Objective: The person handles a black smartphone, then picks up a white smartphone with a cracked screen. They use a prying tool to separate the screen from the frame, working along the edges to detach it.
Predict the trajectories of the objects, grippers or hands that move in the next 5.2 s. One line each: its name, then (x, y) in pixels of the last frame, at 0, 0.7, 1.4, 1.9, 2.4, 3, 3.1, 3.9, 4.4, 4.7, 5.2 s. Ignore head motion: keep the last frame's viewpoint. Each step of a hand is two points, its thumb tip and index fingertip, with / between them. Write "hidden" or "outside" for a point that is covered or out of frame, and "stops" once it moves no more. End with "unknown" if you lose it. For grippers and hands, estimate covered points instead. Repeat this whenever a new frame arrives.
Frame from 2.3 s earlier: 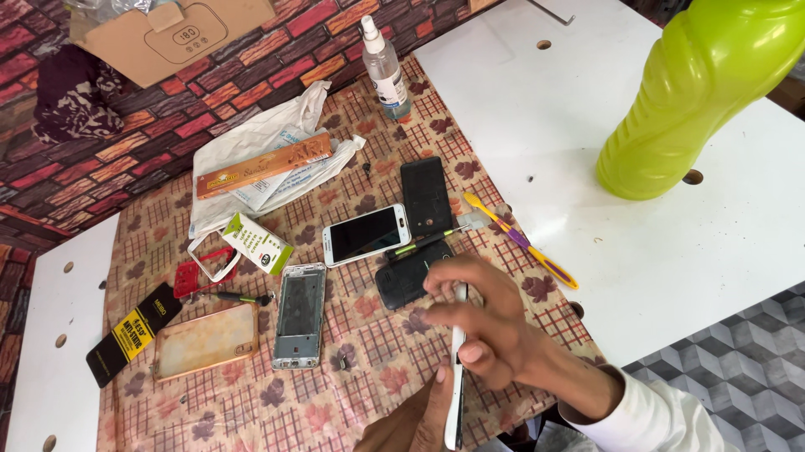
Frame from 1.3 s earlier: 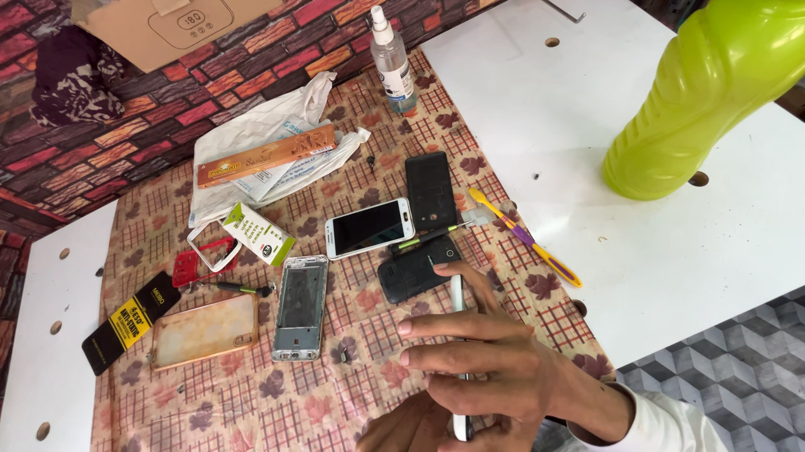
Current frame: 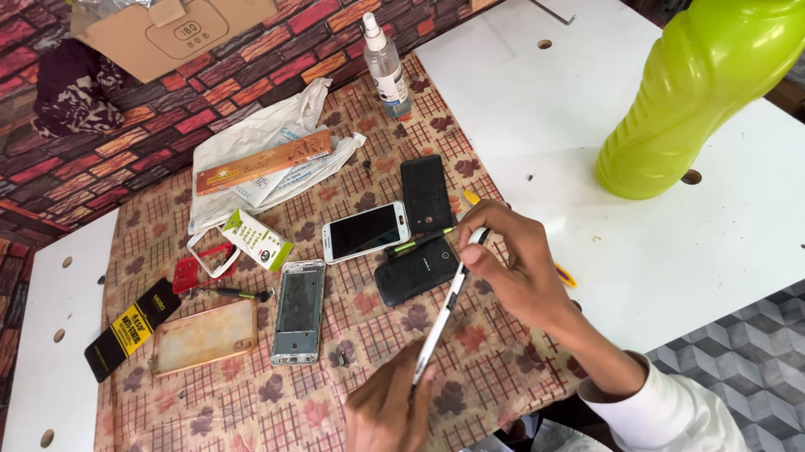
white Samsung tablet: (448, 309) (434, 311) (438, 300) (426, 296) (434, 298) (434, 296) (433, 297) (429, 300) (430, 302) (429, 301) (424, 299)
left hand: (425, 362)/(422, 341) (384, 343)/(389, 322) (409, 278)/(376, 236) (398, 271)/(381, 245) (419, 282)/(389, 251) (416, 280)/(393, 260) (415, 281)/(392, 262) (411, 286)/(388, 260) (415, 287)/(389, 271) stops
right hand: (463, 251)/(466, 248) (485, 318)/(475, 299) (473, 346)/(471, 319) (459, 362)/(447, 328) (512, 353)/(502, 327) (520, 349)/(505, 334) (522, 351)/(509, 335) (527, 360)/(515, 338) (527, 361)/(519, 342) (504, 352)/(506, 332) (529, 349)/(475, 307)

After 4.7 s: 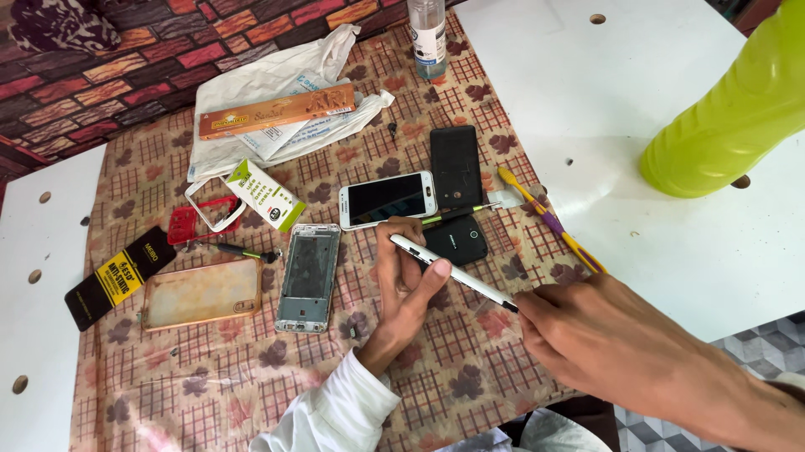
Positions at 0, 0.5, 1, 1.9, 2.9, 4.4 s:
white Samsung tablet: (458, 275) (452, 272) (451, 272) (449, 274) (464, 276) (482, 285)
left hand: (446, 261)/(416, 237) (445, 263)/(416, 235) (443, 262)/(416, 233) (441, 267)/(413, 237) (506, 329)/(501, 324) (442, 315)/(444, 299)
right hand: (532, 336)/(535, 316) (559, 336)/(504, 287) (548, 331)/(503, 288) (524, 334)/(490, 289) (510, 319)/(526, 320) (588, 316)/(544, 268)

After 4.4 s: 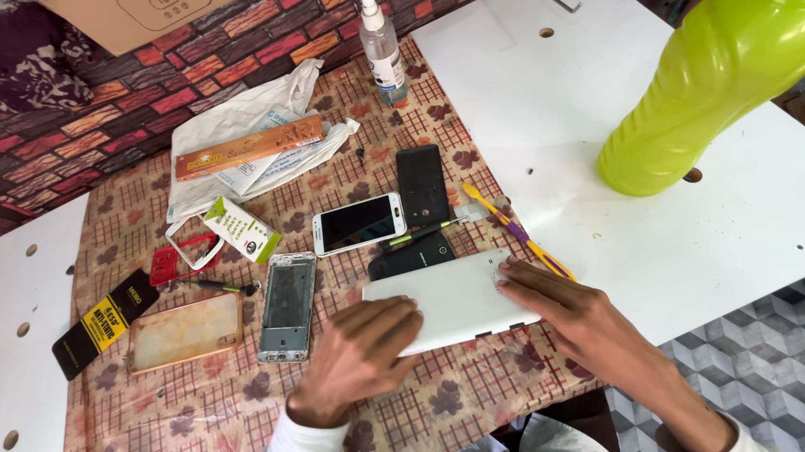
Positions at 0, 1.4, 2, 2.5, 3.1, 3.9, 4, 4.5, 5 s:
white Samsung tablet: (448, 304) (434, 296) (447, 308) (451, 301) (421, 322) (439, 325) (442, 327) (440, 331) (432, 324)
left hand: (413, 336)/(414, 320) (426, 331)/(430, 321) (421, 348)/(407, 329) (412, 337)/(414, 307) (423, 343)/(421, 305) (418, 340)/(416, 313) (420, 345)/(420, 318) (421, 346)/(417, 317) (411, 351)/(405, 313)
right hand: (551, 324)/(502, 282) (500, 303)/(481, 289) (517, 274)/(495, 265) (512, 264)/(497, 260) (425, 327)/(424, 302) (444, 335)/(438, 311) (445, 339)/(439, 315) (450, 348)/(426, 319) (434, 330)/(419, 315)

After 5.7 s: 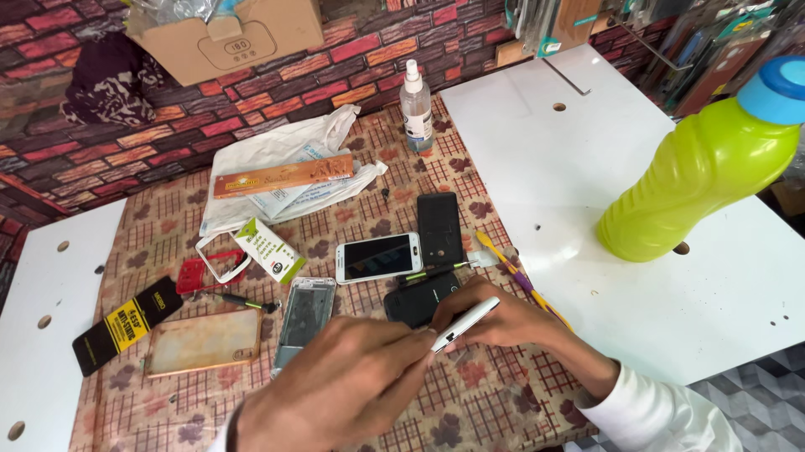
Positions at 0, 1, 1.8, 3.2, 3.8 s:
white Samsung tablet: (438, 342) (443, 334) (441, 344) (460, 372) (465, 384)
left hand: (420, 367)/(431, 343) (423, 380)/(433, 341) (457, 357)/(451, 334) (498, 418)/(489, 418) (480, 413)/(474, 425)
right hand: (446, 350)/(437, 334) (447, 355)/(439, 339) (456, 344)/(430, 308) (490, 397)/(482, 403) (472, 426)/(484, 424)

